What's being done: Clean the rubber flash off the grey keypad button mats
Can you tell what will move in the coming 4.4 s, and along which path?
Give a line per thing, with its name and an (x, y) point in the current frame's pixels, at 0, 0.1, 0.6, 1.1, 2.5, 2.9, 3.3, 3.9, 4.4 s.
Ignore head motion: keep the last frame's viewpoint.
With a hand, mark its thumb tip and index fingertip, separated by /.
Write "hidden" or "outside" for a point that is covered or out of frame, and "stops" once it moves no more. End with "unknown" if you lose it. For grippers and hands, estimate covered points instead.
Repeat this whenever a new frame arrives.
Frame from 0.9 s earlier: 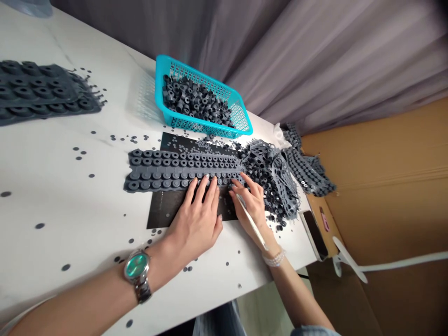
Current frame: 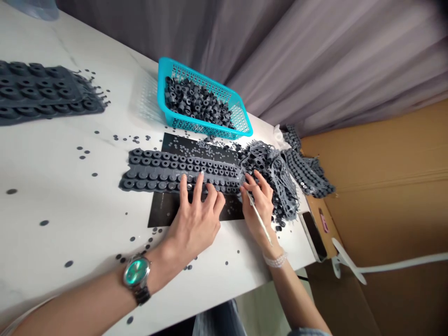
white pen-shaped trimming tool: (259, 217) (261, 214) (249, 220) (255, 197) (257, 222) (246, 231) (251, 214) (245, 223) (237, 221)
right hand: (244, 188)/(242, 186) (245, 187)/(243, 185) (229, 193)/(226, 192) (244, 178)/(239, 177) (242, 193)/(237, 190) (229, 199)/(224, 198) (244, 188)/(239, 186) (226, 193)/(221, 191) (225, 190)/(219, 188)

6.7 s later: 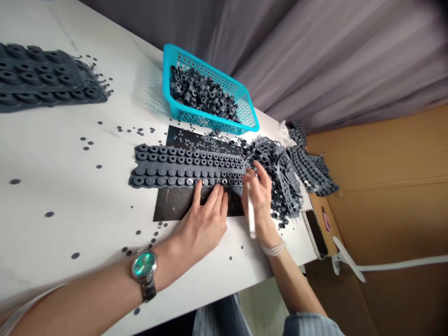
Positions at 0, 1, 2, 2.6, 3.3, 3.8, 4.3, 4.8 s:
white pen-shaped trimming tool: (251, 209) (241, 218) (238, 215) (252, 227) (251, 223) (250, 216) (271, 225) (272, 225)
right hand: (245, 183)/(238, 180) (230, 185)/(224, 183) (224, 183)/(217, 182) (227, 197)/(223, 197) (226, 197)/(222, 196) (227, 191)/(222, 189) (242, 197)/(238, 193) (244, 196)/(241, 192)

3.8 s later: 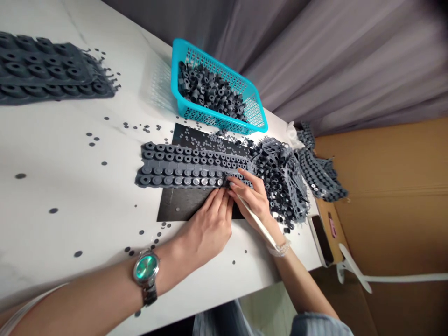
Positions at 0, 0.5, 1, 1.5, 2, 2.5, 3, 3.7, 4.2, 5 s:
white pen-shaped trimming tool: (256, 219) (278, 231) (279, 231) (251, 242) (239, 237) (245, 239) (239, 237) (249, 221) (238, 219) (249, 224)
left hand: (227, 219)/(231, 197) (226, 219)/(231, 195) (221, 218)/(228, 199) (215, 219)/(218, 197) (214, 218)/(220, 197) (214, 220)/(220, 198) (215, 221)/(220, 198) (216, 225)/(221, 197) (216, 226)/(221, 197) (217, 229)/(221, 199)
right hand: (233, 192)/(228, 190) (247, 199)/(244, 196) (250, 198)/(247, 195) (225, 199)/(223, 198) (223, 197)/(217, 194) (227, 197)/(223, 196) (224, 198)/(216, 196) (227, 188)/(222, 188) (225, 184)/(218, 182) (224, 187)/(220, 187)

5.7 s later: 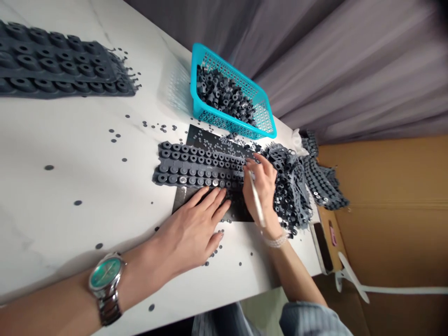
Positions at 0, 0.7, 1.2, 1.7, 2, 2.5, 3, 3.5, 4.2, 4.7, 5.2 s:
white pen-shaped trimming tool: (256, 198) (246, 237) (259, 216) (239, 224) (258, 204) (241, 222) (262, 208) (243, 230) (231, 231) (247, 221) (237, 219)
left hand: (225, 231)/(229, 201) (226, 231)/(227, 203) (226, 232)/(229, 201) (226, 232)/(227, 202) (226, 232)/(229, 201) (227, 232)/(228, 202) (226, 228)/(230, 200) (203, 205)/(210, 192) (205, 206)/(207, 197) (206, 214)/(211, 198) (197, 175)/(195, 163)
right hand: (245, 171)/(241, 170) (228, 200)/(222, 198) (238, 182)/(233, 180) (220, 189)/(214, 185) (236, 174)/(230, 168) (223, 188)/(215, 184) (242, 177)/(239, 175) (222, 195)/(218, 191) (220, 195)/(214, 190) (224, 185)/(220, 182) (212, 188)/(208, 184)

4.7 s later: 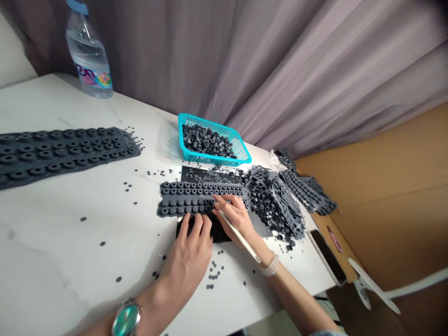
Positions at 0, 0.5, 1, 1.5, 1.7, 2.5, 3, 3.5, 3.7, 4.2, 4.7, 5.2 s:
white pen-shaped trimming tool: (240, 237) (232, 237) (223, 242) (239, 246) (238, 251) (234, 250) (235, 250) (237, 228) (239, 241) (231, 249) (231, 231) (232, 237)
left hand: (206, 240)/(208, 224) (192, 205)/(190, 196) (194, 208)/(196, 198) (197, 224)/(204, 211) (200, 239)/(206, 223) (201, 241)/(205, 223) (201, 242)/(206, 223) (203, 244)/(208, 220) stops
right hand: (216, 209)/(212, 207) (207, 214)/(203, 211) (209, 209)/(203, 207) (218, 215)/(213, 213) (212, 220)/(208, 219) (209, 222)/(206, 220) (210, 224)/(208, 221) (222, 203)/(215, 199) (215, 211)/(211, 208) (206, 222)/(199, 220) (212, 204)/(203, 201) (206, 215)/(200, 213)

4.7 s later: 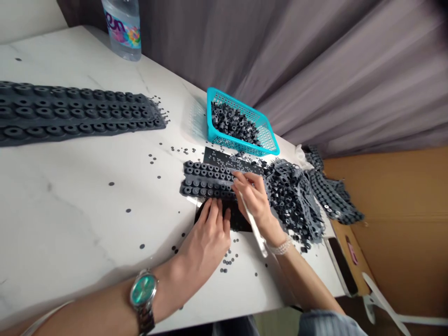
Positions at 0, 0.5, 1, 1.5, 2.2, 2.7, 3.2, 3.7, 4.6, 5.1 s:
white pen-shaped trimming tool: (252, 222) (251, 228) (248, 212) (248, 223) (261, 198) (261, 208) (256, 199) (256, 202) (238, 233) (234, 232)
grey rubber keypad button mat: (228, 183) (227, 183) (228, 182) (227, 183) (226, 183) (241, 184) (236, 184) (231, 184) (238, 187) (237, 187)
left hand: (220, 227)/(225, 208) (221, 229)/(224, 209) (220, 228)/(226, 210) (220, 228)/(223, 211) (219, 227)/(226, 208) (206, 187)/(218, 186) unknown
right hand: (234, 191)/(225, 186) (226, 201)/(220, 197) (225, 184)/(217, 179) (221, 201)/(214, 196) (237, 169)/(234, 164) (251, 175)/(245, 175) (248, 173)/(240, 176) (230, 184)/(230, 180) (215, 205)/(212, 206) (214, 204)/(208, 203)

